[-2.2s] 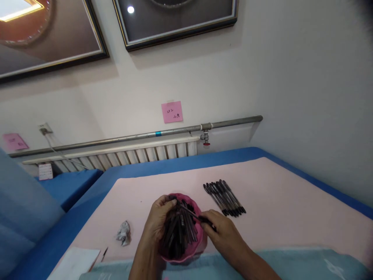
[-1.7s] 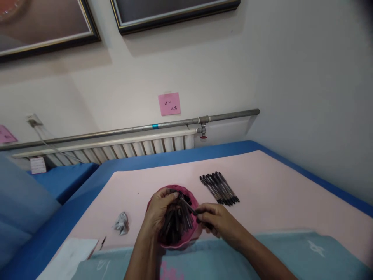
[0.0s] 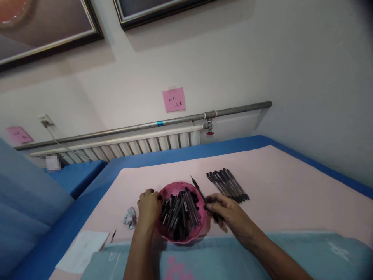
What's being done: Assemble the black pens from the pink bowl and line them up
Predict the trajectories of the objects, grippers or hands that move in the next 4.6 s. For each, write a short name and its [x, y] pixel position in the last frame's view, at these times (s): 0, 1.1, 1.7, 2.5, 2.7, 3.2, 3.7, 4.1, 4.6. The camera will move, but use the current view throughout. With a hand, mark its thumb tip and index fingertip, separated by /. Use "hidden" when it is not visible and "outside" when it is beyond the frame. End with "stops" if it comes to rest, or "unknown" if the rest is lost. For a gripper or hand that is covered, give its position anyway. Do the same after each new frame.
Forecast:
black pen with clear barrel: [200, 192] [199, 193] [197, 202] [197, 205] stops
left hand: [158, 198]/[162, 197] [165, 194]/[165, 193] [174, 192]/[174, 191] [178, 199]/[180, 196] [179, 199]/[180, 197] [179, 195]/[177, 190] [180, 196]/[179, 193] [181, 197]/[179, 197] [180, 194]/[178, 200]
right hand: [206, 203]/[205, 202] [207, 204]/[204, 204] [207, 207]/[199, 205] stops

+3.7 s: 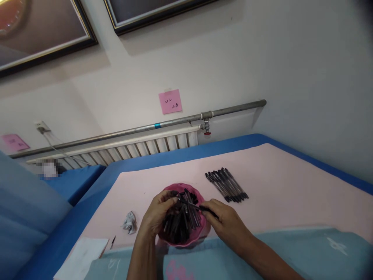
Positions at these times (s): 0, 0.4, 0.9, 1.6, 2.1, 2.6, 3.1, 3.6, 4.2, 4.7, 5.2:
black pen with clear barrel: [195, 206] [196, 207] [196, 207] [199, 204] [199, 205] [198, 201] [194, 208] [197, 209] [231, 181] [231, 177] hidden
black pen cap: hidden hidden hidden hidden [166, 205] [169, 199] [175, 209] [183, 209] hidden hidden hidden
left hand: [179, 198]/[178, 196] [180, 199]/[178, 200] [179, 196]/[177, 203] [165, 206]/[166, 207] [164, 207]/[166, 208] [172, 202]/[176, 199] [174, 209]/[180, 208] [183, 208]/[187, 205] [158, 192]/[159, 189] [164, 204]/[165, 200] [183, 214]/[178, 210]
right hand: [205, 210]/[197, 208] [205, 210]/[197, 208] [205, 210]/[197, 208] [206, 208]/[199, 207] [206, 209]/[200, 208] [209, 204]/[201, 200] [210, 208]/[201, 208] [208, 209]/[201, 209] [230, 184]/[230, 187] [224, 185]/[228, 191] [220, 188]/[223, 195]

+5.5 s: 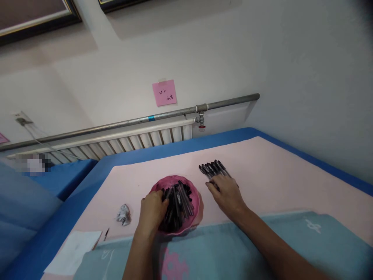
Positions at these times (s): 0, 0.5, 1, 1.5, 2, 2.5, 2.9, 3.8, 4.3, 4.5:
black pen with clear barrel: hidden hidden hidden [170, 189] [188, 191] [195, 201] [197, 199] [163, 185] stops
thin black ink refill: hidden hidden hidden hidden [192, 188] [223, 173] [210, 182] hidden hidden hidden
left hand: [167, 199]/[165, 200] [163, 196]/[162, 194] [166, 204]/[168, 203] [171, 195]/[172, 197] [192, 197]/[193, 194] [195, 204]/[203, 201] [194, 203]/[200, 198] [164, 183]/[165, 179] stops
right hand: [209, 182]/[212, 189] [205, 184]/[206, 190] [204, 186]/[206, 192] [201, 191]/[199, 195] [194, 206]/[195, 205] [214, 179]/[214, 181] [206, 188]/[204, 190] [191, 190]/[187, 188] [192, 192]/[188, 191] [189, 185]/[187, 187]

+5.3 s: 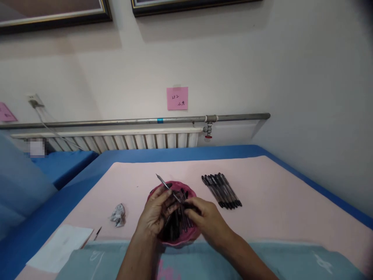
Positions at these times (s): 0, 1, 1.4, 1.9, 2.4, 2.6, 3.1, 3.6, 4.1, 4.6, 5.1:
black pen with clear barrel: [171, 191] [174, 192] [174, 193] [173, 193] [168, 190] [170, 189] [173, 191] [193, 207] [181, 203] [165, 190] [165, 191]
thin black ink refill: hidden hidden hidden hidden hidden hidden hidden hidden [211, 184] [201, 187] [202, 184]
left hand: [172, 190]/[169, 185] [180, 192]/[176, 188] [178, 192]/[175, 189] [179, 192]/[176, 190] [173, 190]/[170, 186] [175, 191]/[173, 186] [177, 194]/[176, 188] [194, 221]/[198, 218] [180, 212]/[182, 205] [168, 191]/[164, 189] [168, 191]/[165, 188]
right hand: [188, 210]/[181, 207] [188, 208]/[186, 210] [188, 208]/[185, 201] [188, 209]/[184, 200] [191, 205]/[186, 204] [194, 199]/[190, 198] [196, 196]/[194, 194] [197, 192]/[195, 192] [228, 176]/[232, 178] [218, 180]/[219, 179] [219, 179]/[220, 179]

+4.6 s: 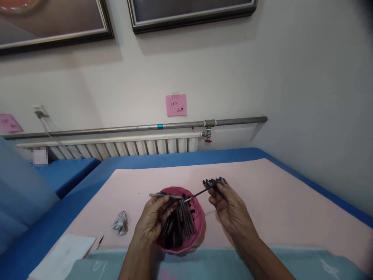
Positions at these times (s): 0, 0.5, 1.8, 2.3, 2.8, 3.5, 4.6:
black pen with clear barrel: [166, 196] [167, 196] [171, 195] [184, 198] [193, 206] [174, 197] [176, 200]
left hand: [169, 197]/[166, 194] [170, 197]/[166, 194] [170, 197]/[167, 195] [175, 197]/[174, 197] [192, 219]/[194, 212] [174, 195]/[170, 191] [176, 197]/[173, 194]
right hand: [218, 184]/[219, 183] [219, 183]/[220, 183] [220, 183]/[222, 182] [213, 187]/[211, 186] [200, 196]/[196, 197] [192, 205]/[192, 203] [194, 210]/[190, 211]

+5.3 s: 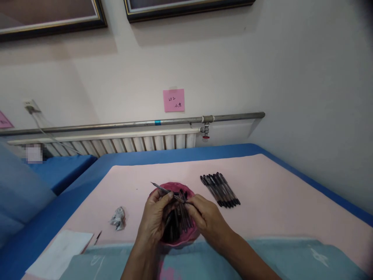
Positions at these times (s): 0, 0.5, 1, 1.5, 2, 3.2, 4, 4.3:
black pen with clear barrel: [173, 196] [173, 196] [172, 196] [179, 198] [177, 200] [186, 191] [187, 191] [191, 190]
left hand: [174, 192]/[171, 191] [174, 192]/[170, 191] [174, 193]/[171, 192] [183, 199]/[181, 197] [159, 188]/[158, 179] [148, 206]/[153, 204] [149, 209]/[154, 208] [151, 205]/[157, 202]
right hand: [188, 205]/[185, 209] [187, 209]/[185, 207] [187, 208]/[186, 212] [187, 210]/[184, 212] [186, 211]/[181, 213] [193, 200]/[189, 201] [192, 200]/[189, 200] [194, 198]/[192, 200]

